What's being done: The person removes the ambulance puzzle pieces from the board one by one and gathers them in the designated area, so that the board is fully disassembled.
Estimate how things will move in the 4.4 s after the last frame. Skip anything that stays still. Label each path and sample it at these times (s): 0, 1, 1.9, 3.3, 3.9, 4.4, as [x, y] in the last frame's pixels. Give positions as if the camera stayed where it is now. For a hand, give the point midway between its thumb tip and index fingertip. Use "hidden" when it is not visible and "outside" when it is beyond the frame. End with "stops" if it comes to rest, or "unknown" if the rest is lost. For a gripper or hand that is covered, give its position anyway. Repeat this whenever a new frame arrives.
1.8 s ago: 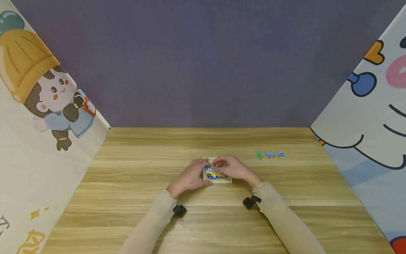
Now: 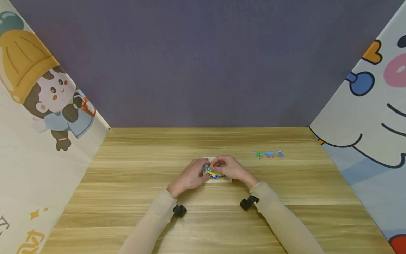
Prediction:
blue and white ambulance windshield puzzle piece: [208, 169] [217, 166] [232, 169] [258, 167] [261, 166] [261, 163]
right hand: [213, 169] [221, 164] [236, 165] [263, 163] [267, 165] [266, 165]

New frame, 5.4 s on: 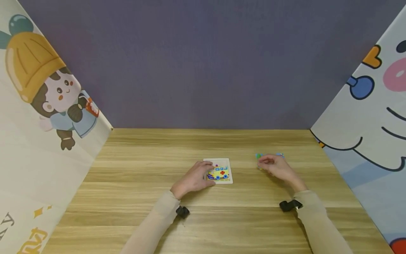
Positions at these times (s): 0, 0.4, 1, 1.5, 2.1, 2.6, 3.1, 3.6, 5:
yellow ambulance puzzle piece with red siren: [217, 170] [217, 170] [217, 170] [217, 170] [217, 170] [217, 170] [217, 169] [218, 169] [229, 168]
right hand: [260, 163] [248, 165] [228, 168] [220, 171] [220, 173] [220, 171] [220, 170] [221, 170] [233, 165]

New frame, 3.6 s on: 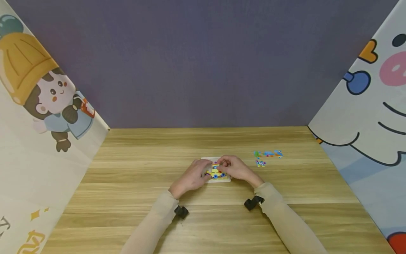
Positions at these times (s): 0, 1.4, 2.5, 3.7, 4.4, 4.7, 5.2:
yellow ambulance puzzle piece with red siren: [216, 168] [226, 167] [248, 165] [271, 164] stops
right hand: [218, 168] [231, 163] [254, 162] [277, 159] [275, 163] stops

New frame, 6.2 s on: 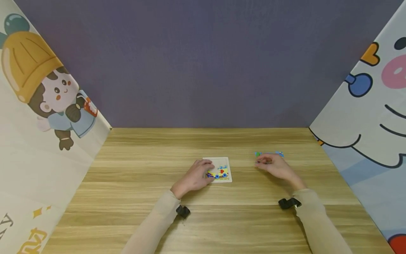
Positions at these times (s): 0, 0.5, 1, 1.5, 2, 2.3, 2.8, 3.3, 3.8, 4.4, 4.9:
ambulance puzzle piece with red cross and windows: [223, 169] [223, 169] [223, 169] [223, 169] [223, 169] [223, 169] [223, 169] [222, 169] [226, 167] [233, 167] [240, 167]
right hand: [258, 163] [248, 166] [238, 167] [228, 168] [227, 171] [227, 170] [227, 171] [227, 171] [230, 165] [237, 166] [244, 167]

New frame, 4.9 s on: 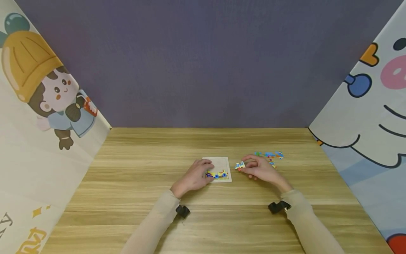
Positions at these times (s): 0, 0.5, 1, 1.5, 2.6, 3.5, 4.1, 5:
ambulance puzzle piece with red cross and windows: [240, 167] [249, 166] [260, 164] [271, 163] [282, 165] stops
right hand: [243, 167] [253, 166] [266, 163] [277, 163] [288, 166] [269, 164] [245, 168] [219, 174]

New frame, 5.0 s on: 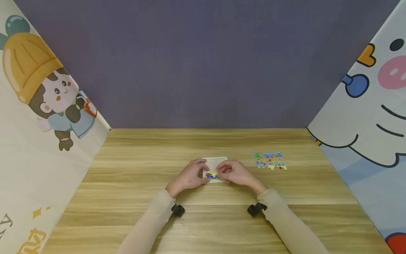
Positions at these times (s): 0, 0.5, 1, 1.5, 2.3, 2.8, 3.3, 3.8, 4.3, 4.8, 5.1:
yellow and purple ambulance bumper puzzle piece: [209, 176] [210, 174] [210, 173] [213, 172] [226, 171] [234, 171] [241, 172] [248, 171] [258, 173] [264, 173] [263, 173]
right hand: [219, 174] [215, 177] [215, 177] [216, 174] [229, 172] [239, 171] [246, 171] [253, 171] [263, 171] [269, 173] [269, 176]

